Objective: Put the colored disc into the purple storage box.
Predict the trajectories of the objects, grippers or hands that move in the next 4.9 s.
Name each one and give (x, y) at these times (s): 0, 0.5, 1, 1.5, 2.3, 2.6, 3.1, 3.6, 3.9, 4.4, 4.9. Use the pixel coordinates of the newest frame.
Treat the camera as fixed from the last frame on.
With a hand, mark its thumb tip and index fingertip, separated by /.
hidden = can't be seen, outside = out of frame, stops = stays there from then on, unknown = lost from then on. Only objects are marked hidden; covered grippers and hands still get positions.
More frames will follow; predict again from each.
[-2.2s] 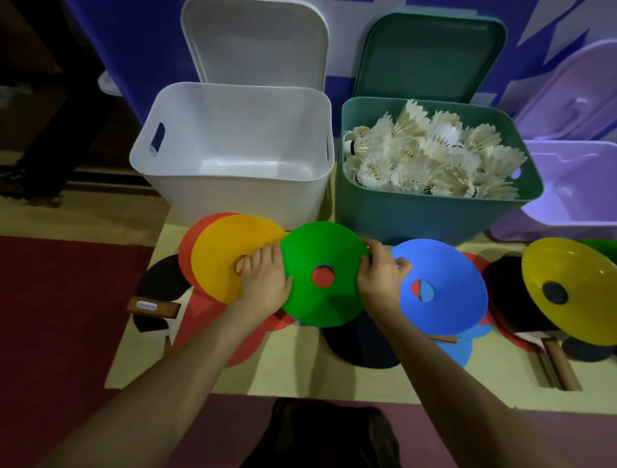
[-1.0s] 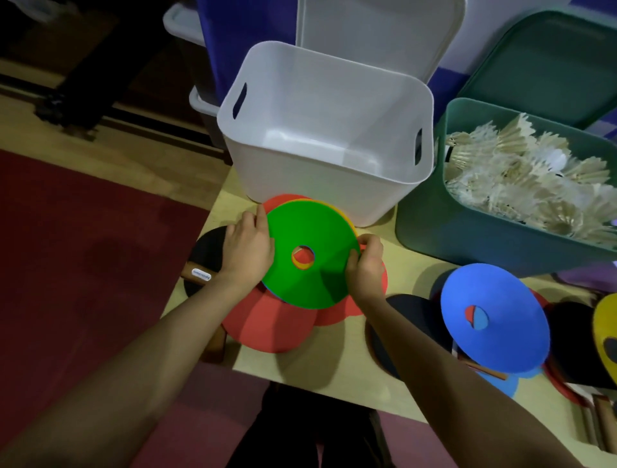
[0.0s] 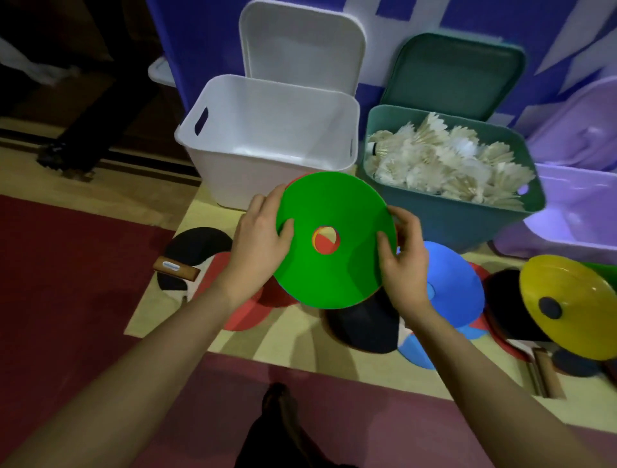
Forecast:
green disc cone: (331, 240) (550, 234) outside (588, 195) (561, 218) (566, 216) stops
yellow disc cone: (569, 306) (569, 306) (569, 306) (569, 306) (569, 306) (566, 307) (544, 309) (484, 287) (429, 278) (444, 289) (555, 266)
left hand: (287, 220)/(283, 184) (585, 218)/(585, 162) outside outside (605, 215)/(576, 198) (592, 260)/(559, 251) (531, 293)/(525, 260) (473, 263)/(465, 237) (407, 260)/(406, 236) (423, 266)/(420, 243) (549, 228)/(552, 206)
right hand: (381, 233)/(386, 211) outside outside outside outside outside/(609, 254) (610, 306)/(610, 282) (548, 280)/(544, 273) (480, 273)/(480, 267) (496, 282)/(494, 260) outside

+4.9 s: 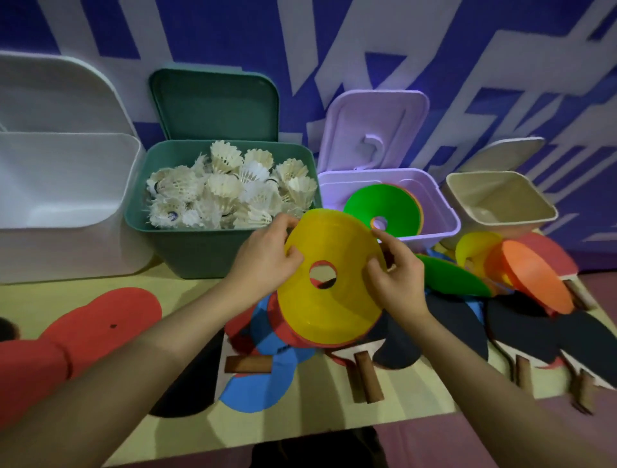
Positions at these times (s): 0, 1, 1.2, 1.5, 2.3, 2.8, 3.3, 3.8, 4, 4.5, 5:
yellow disc cone: (328, 276) (379, 214) (388, 211) (406, 210) (406, 210) (406, 210) (406, 210) (406, 210) (406, 210) (406, 210) hidden
stack of discs with lime-yellow top: (468, 266) (468, 266) (468, 266) (468, 266) (465, 264) (464, 265) (458, 288) (430, 291) (418, 291) (436, 285) (417, 201)
left hand: (298, 244)/(299, 221) (367, 192)/(362, 179) (390, 185)/(380, 174) (424, 195)/(411, 190) (451, 255)/(429, 257) (443, 269)/(442, 254) (437, 264)/(417, 251) (429, 272)/(410, 245) (407, 275)/(392, 251) (425, 266)/(420, 240) (409, 184)/(407, 156)
right hand: (372, 256)/(371, 232) (412, 202)/(406, 194) (418, 195)/(413, 185) (458, 200)/(447, 195) (457, 259)/(469, 247) (487, 261)/(478, 266) (478, 283)/(471, 267) (456, 286)/(469, 265) (462, 282)/(458, 264) (493, 273)/(491, 257) (485, 191)/(483, 180)

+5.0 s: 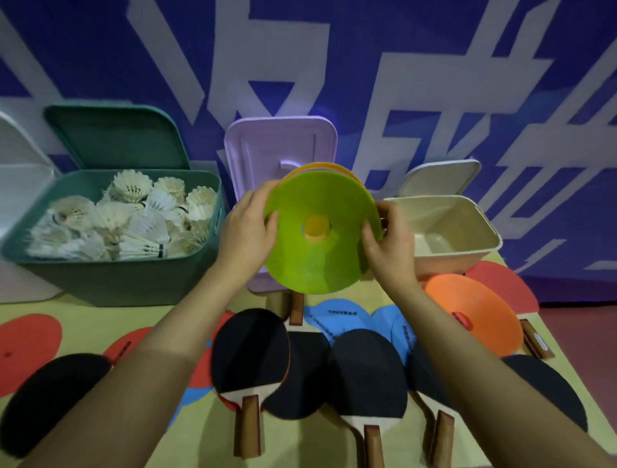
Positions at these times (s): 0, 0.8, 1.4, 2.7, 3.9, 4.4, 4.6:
stack of discs with lime-yellow top: (319, 230) (307, 247) (294, 239) (294, 239) hidden hidden hidden
orange disc cone: (474, 315) (474, 315) (474, 315) (467, 297) (299, 240) (293, 236) (293, 236)
left hand: (274, 215)/(277, 185) (297, 220)/(289, 213) (391, 247)/(383, 239) (440, 286)/(436, 252) (284, 224)/(282, 213) (398, 239)/(382, 230) (457, 266)/(434, 256)
right hand: (366, 222)/(368, 209) (338, 223)/(339, 213) (434, 253)/(432, 244) (512, 285)/(500, 262) (334, 225)/(339, 221) (441, 246)/(436, 245) (497, 271)/(488, 271)

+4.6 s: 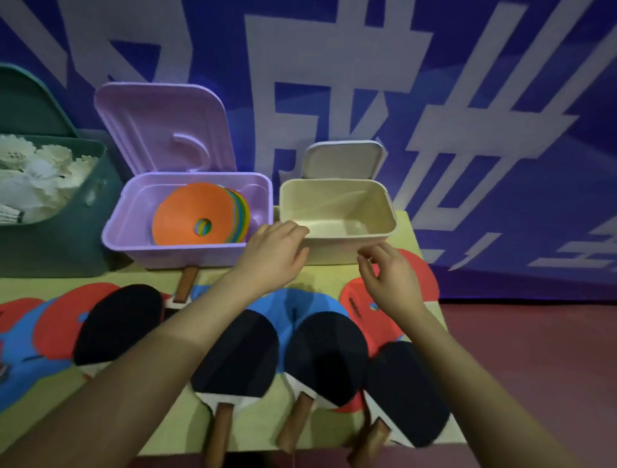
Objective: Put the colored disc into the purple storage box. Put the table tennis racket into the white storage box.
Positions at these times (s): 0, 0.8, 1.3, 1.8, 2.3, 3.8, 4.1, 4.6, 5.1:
red table tennis racket: (418, 276) (406, 278) (404, 276) (394, 295) (393, 314) (53, 198) (10, 181) outside outside
black table tennis racket: (326, 357) (332, 357) (344, 344) (342, 339) (337, 340) outside outside outside outside
left hand: (307, 247)/(302, 237) (358, 366)/(333, 305) (366, 346)/(353, 294) (353, 393)/(340, 314) (350, 395)/(333, 319) outside outside outside outside
right hand: (362, 256)/(359, 256) (390, 313)/(420, 286) (394, 306)/(411, 281) (393, 336)/(405, 311) (379, 350)/(399, 307) (2, 286)/(34, 195) outside outside outside

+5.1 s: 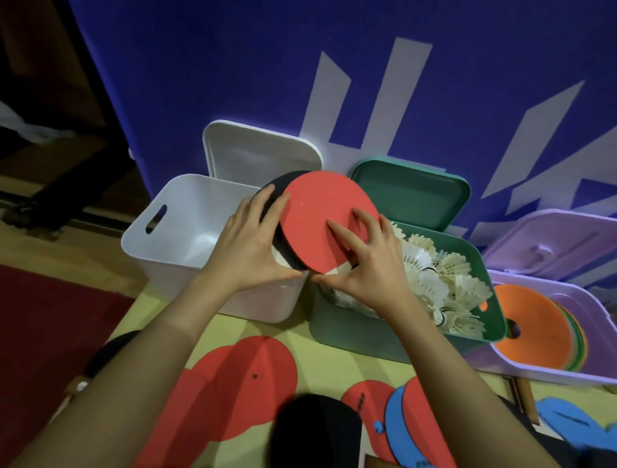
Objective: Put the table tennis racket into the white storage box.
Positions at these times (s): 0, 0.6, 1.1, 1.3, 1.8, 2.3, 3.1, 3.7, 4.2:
red table tennis racket: (328, 220) (267, 226) (234, 236) (232, 254) stops
black table tennis racket: (285, 217) (196, 242) (196, 242) (196, 242) hidden hidden hidden hidden hidden
red table tennis racket with labeled handle: (175, 420) (175, 420) (175, 420) (175, 420) (175, 420) (162, 419) (126, 355) (89, 345) (151, 328)
black table tennis racket: (114, 352) (114, 352) (114, 352) (114, 352) (114, 352) (114, 352) (114, 352) (129, 373) (192, 371)
left hand: (309, 273)/(286, 193) (226, 267)/(226, 188) (212, 264)/(222, 214) (216, 260)/(229, 222) (185, 268)/(200, 250) (120, 466)/(167, 372) (65, 420)/(107, 347) (56, 395)/(54, 349) (90, 392)/(112, 334)
right hand: (314, 273)/(331, 220) (249, 261)/(267, 219) (218, 266)/(230, 229) (231, 265)/(235, 233) (224, 275)/(230, 264) outside/(180, 382) (131, 408)/(147, 360) (71, 423)/(140, 364) (134, 422)/(201, 369)

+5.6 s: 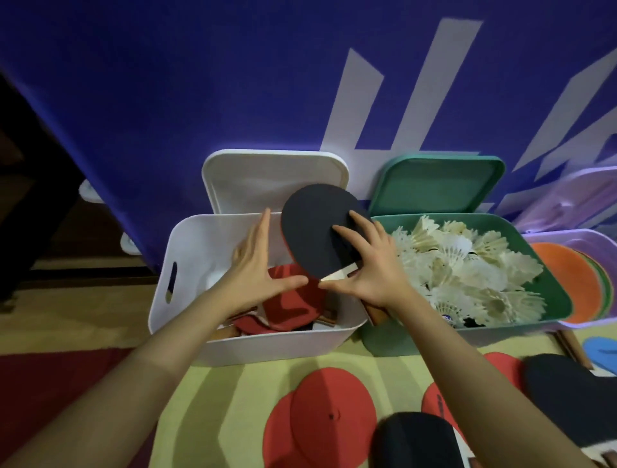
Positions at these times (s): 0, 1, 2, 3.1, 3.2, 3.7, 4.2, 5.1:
black table tennis racket: (323, 230) (272, 289) stops
black table tennis racket: (415, 441) (415, 441) (421, 464) (536, 419) (579, 410) outside outside (555, 327)
black table tennis racket: (564, 391) (564, 391) (564, 391) (564, 391) (562, 391) (551, 389) (563, 394) (507, 340)
left hand: (305, 282)/(267, 210) (275, 281)/(269, 253) (434, 463)/(408, 413) (527, 420)/(503, 380) (554, 417)/(529, 380) outside/(555, 384) outside/(570, 388) (612, 445)/(580, 325)
right hand: (319, 279)/(334, 226) (294, 285)/(283, 262) outside/(436, 424) outside/(559, 432) outside/(599, 427) outside outside outside/(596, 348)

